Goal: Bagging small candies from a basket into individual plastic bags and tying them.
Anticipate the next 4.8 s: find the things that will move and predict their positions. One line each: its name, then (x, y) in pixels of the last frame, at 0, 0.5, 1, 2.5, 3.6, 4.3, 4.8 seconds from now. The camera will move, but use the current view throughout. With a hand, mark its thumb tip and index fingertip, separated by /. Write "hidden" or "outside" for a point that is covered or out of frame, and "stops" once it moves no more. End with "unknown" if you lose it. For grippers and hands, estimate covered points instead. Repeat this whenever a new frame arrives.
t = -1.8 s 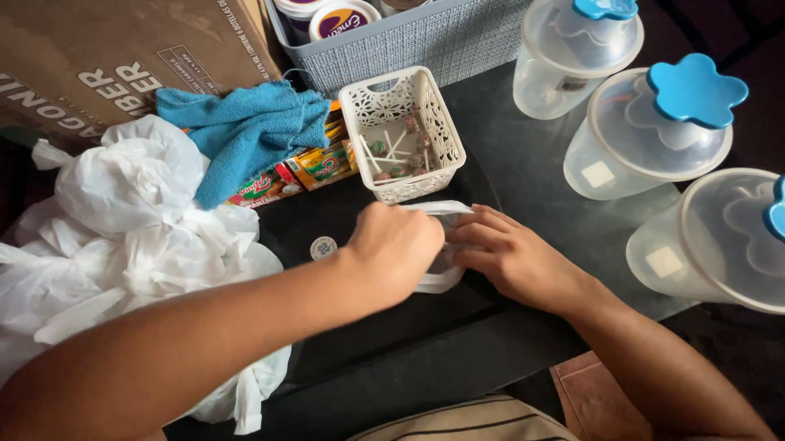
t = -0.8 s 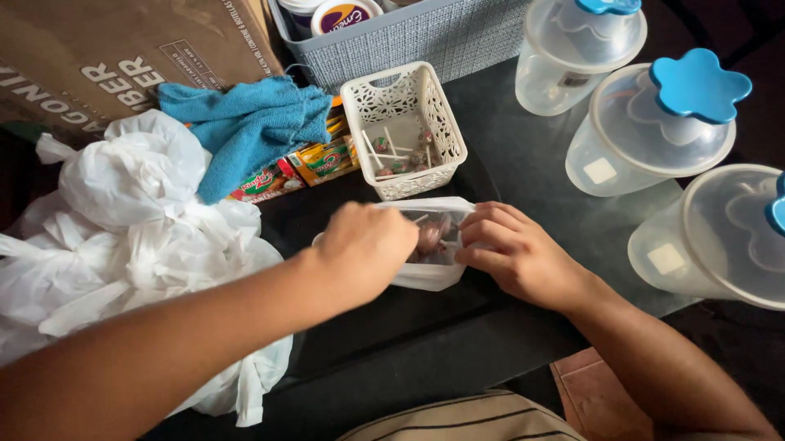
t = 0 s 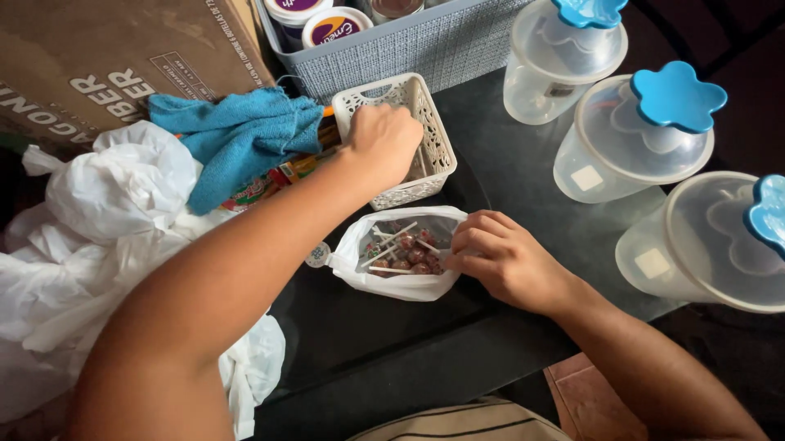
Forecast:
left hand: (398, 140)/(397, 149) (402, 245)/(399, 249) (399, 158)/(397, 166) (399, 205)/(392, 204) (435, 206)/(429, 204) (413, 174)/(415, 173) (412, 217)/(432, 222)

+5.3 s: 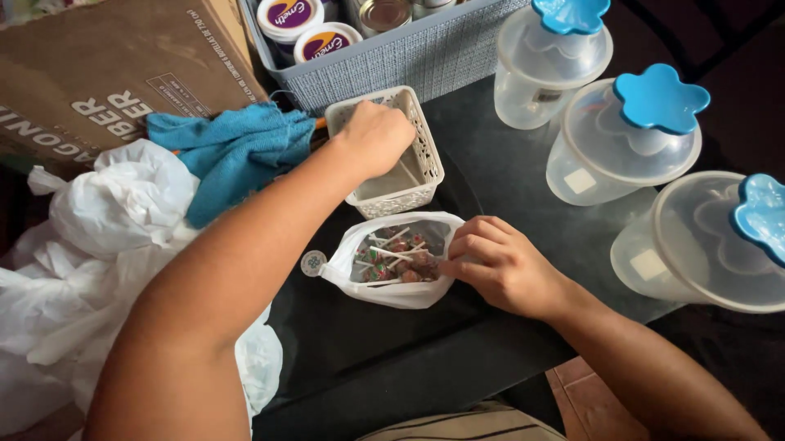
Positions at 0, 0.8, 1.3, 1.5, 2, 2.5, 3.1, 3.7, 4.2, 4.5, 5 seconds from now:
white plastic bag of lollipops: (395, 260) (373, 289) (375, 340) (352, 411) outside (331, 408) (365, 371) (353, 372) (346, 385) (366, 357) (369, 342)
left hand: (393, 138)/(394, 145) (352, 250)/(317, 245) (314, 250)/(327, 236) (271, 318)/(300, 293) (263, 325)/(258, 372) (374, 284)/(336, 293) (348, 300)/(336, 292) (356, 267)/(367, 286) (349, 286)/(357, 273) (351, 327)/(313, 301) (357, 292)/(363, 284)
right hand: (452, 272)/(446, 272) (431, 310)/(429, 268) (466, 259)/(456, 263) (471, 243)/(463, 251) (410, 362)/(367, 307) (348, 263)/(355, 254) (371, 245)/(378, 234) (371, 288)/(363, 224) (395, 280)/(392, 281) (429, 320)/(432, 321) (427, 295)/(410, 290)

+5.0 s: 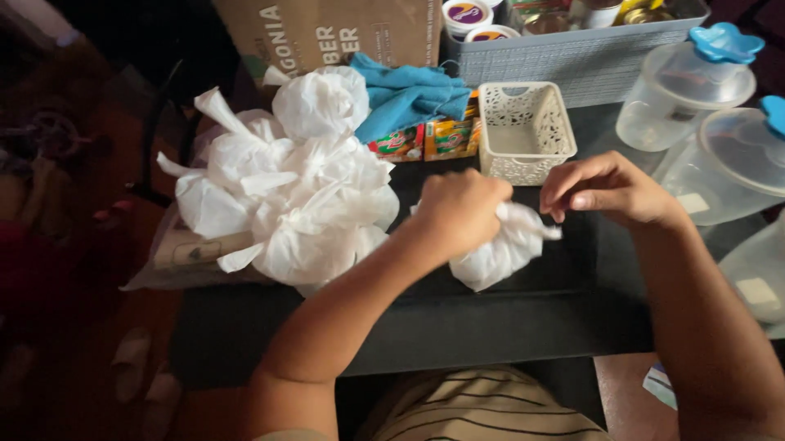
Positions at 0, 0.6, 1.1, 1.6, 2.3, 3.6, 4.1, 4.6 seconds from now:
white plastic bag of lollipops: (498, 247) (430, 170) (416, 147) (418, 159) stops
white plastic bag of orange candies: (309, 245) (309, 245) (309, 245) (320, 241) (421, 238) (501, 247) (495, 240) (497, 237)
left hand: (492, 212)/(494, 211) (430, 138)/(396, 109) (440, 164)/(434, 155) (307, 239)/(320, 222) (409, 191)/(400, 198) (495, 209)/(496, 197) (477, 198)/(488, 198) (481, 200)/(487, 222)
right hand: (574, 207)/(552, 208) (555, 185)/(544, 179) (548, 160)/(558, 152) (531, 230)/(533, 230) (516, 257)/(519, 254) (517, 226)/(522, 205) (547, 214)/(547, 214) (532, 234)/(537, 229)

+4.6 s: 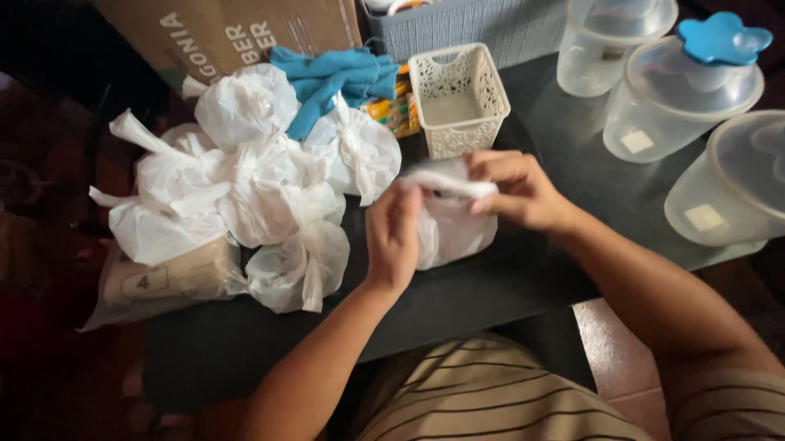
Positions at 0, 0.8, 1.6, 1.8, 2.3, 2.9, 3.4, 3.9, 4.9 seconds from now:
white plastic bag of orange candies: (450, 218) (468, 230) (456, 229) (451, 227) (436, 242) (449, 225) (433, 236) (443, 234) (482, 233)
clear plastic container: (726, 186) (726, 186) (726, 186) (726, 186) (726, 186) (726, 186) (726, 186) (726, 186) (775, 195)
clear domed lid with blue flower knob: (757, 162) (757, 162) (757, 162) (757, 162) (757, 162) (757, 162) (757, 162) (757, 162) outside
small white perforated basket: (457, 98) (457, 98) (457, 98) (457, 98) (457, 98) (457, 98) (457, 98) (454, 100) (447, 116)
left hand: (413, 187)/(426, 207) (457, 214)/(465, 214) (446, 215)/(433, 235) (443, 212)/(427, 234) (425, 276)/(417, 219) (426, 257)/(410, 214) (448, 270)/(430, 206) (455, 263)/(440, 211) (459, 262)/(459, 219)
right hand: (469, 213)/(475, 205) (534, 160)/(516, 170) (465, 276)/(458, 227) (462, 210)/(456, 205) (463, 229)/(470, 237) (477, 249)/(465, 198) (443, 263)/(434, 219) (493, 124)/(488, 116) (725, 217)/outside

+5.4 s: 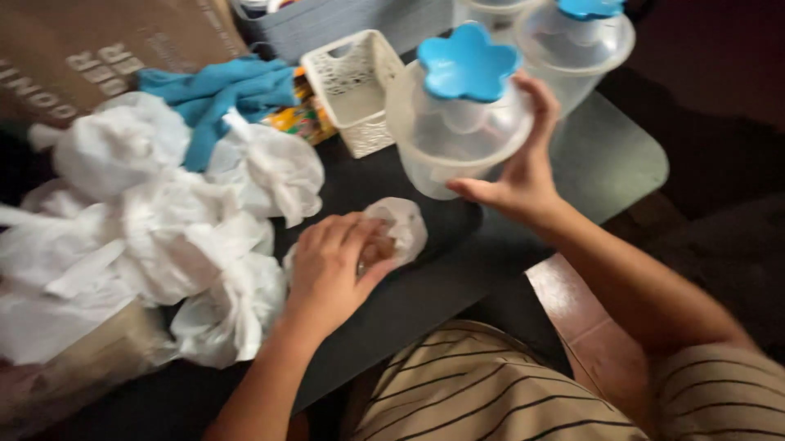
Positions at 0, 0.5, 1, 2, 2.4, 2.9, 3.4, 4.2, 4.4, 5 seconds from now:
white plastic bag of orange candies: (390, 235) (357, 239) (293, 245) (293, 245) (325, 239) (314, 238) (329, 245) stops
clear plastic container: (451, 145) (394, 166) (385, 168) (356, 164) stops
clear domed lid with blue flower knob: (464, 91) (399, 124) (398, 123) (305, 85) stops
wrapped orange candy: hidden hidden hidden hidden hidden hidden hidden (410, 148) (406, 173) hidden
left hand: (391, 262)/(379, 224) (352, 260)/(368, 231) (397, 258)/(374, 195) (388, 303)/(395, 263) (359, 289)/(355, 259) (345, 285)/(360, 281) (344, 290)/(368, 272) (343, 287)/(365, 270) (343, 291)/(362, 276) (354, 288)/(351, 283)
right hand: (459, 187)/(528, 82) (410, 198)/(445, 98) (396, 139)/(399, 83) unknown

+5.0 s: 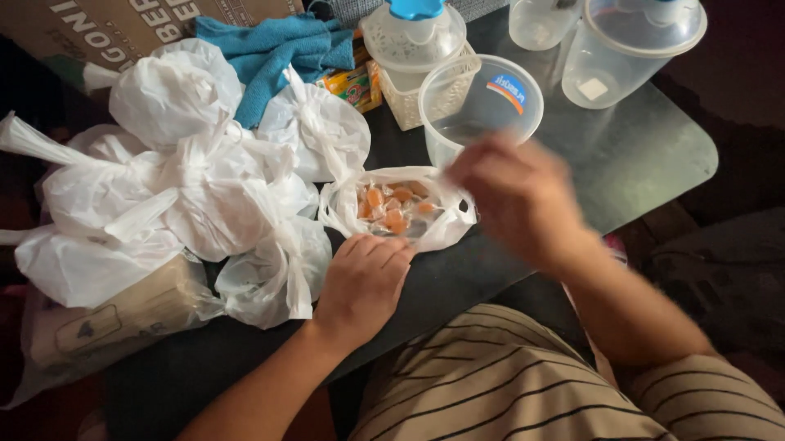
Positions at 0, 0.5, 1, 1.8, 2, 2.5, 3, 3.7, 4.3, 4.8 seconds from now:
white plastic bag of orange candies: (396, 208) (375, 205) (396, 211) (394, 210) (393, 210) (374, 208) (365, 208) (392, 211) (366, 209) (365, 209)
right hand: (457, 175)/(451, 188) (390, 222)/(393, 225) (461, 123)/(470, 124) (468, 129)/(461, 115) (448, 164)/(448, 169) (424, 198)/(424, 210) (389, 217)/(390, 224) (454, 128)/(453, 122) (410, 200)/(403, 206) (396, 202)/(388, 204)

